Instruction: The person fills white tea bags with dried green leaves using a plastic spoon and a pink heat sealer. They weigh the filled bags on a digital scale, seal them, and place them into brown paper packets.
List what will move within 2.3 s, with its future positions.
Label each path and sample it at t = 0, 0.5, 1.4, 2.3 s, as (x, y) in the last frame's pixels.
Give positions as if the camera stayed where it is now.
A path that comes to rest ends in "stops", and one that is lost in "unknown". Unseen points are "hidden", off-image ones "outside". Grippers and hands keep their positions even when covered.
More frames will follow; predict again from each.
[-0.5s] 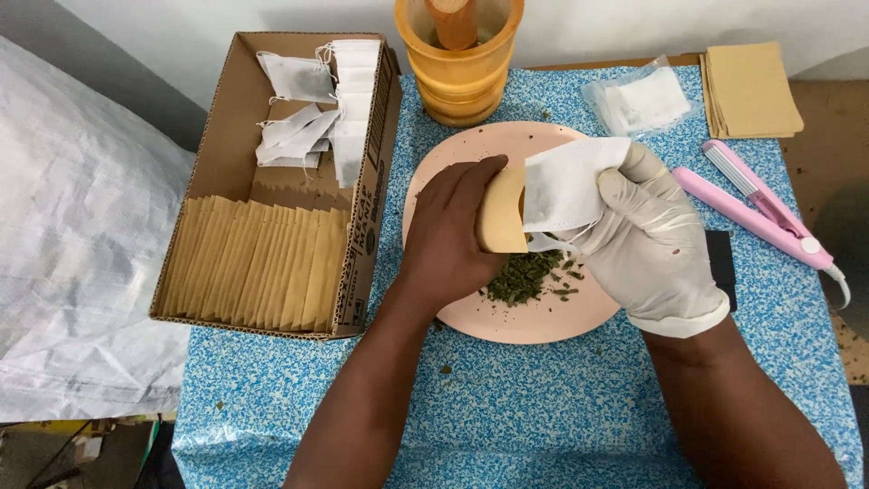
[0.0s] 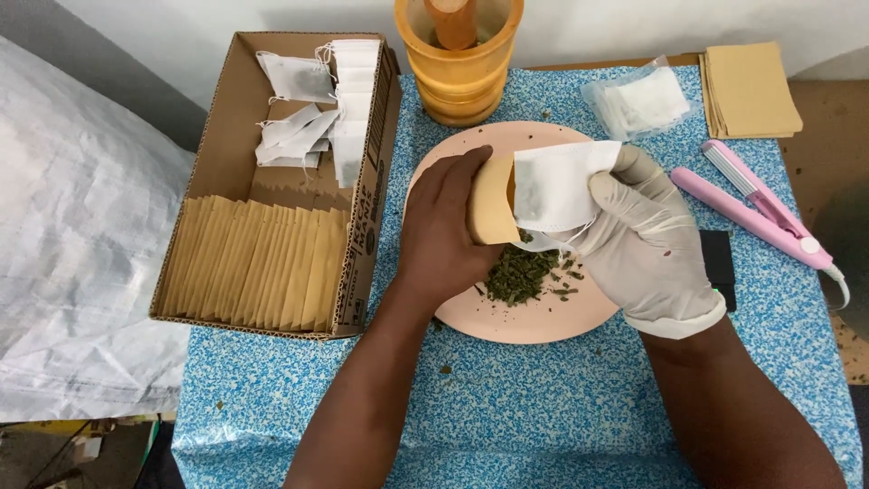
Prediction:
filled white tea bag: (561, 186) (556, 181) (572, 172) (581, 178)

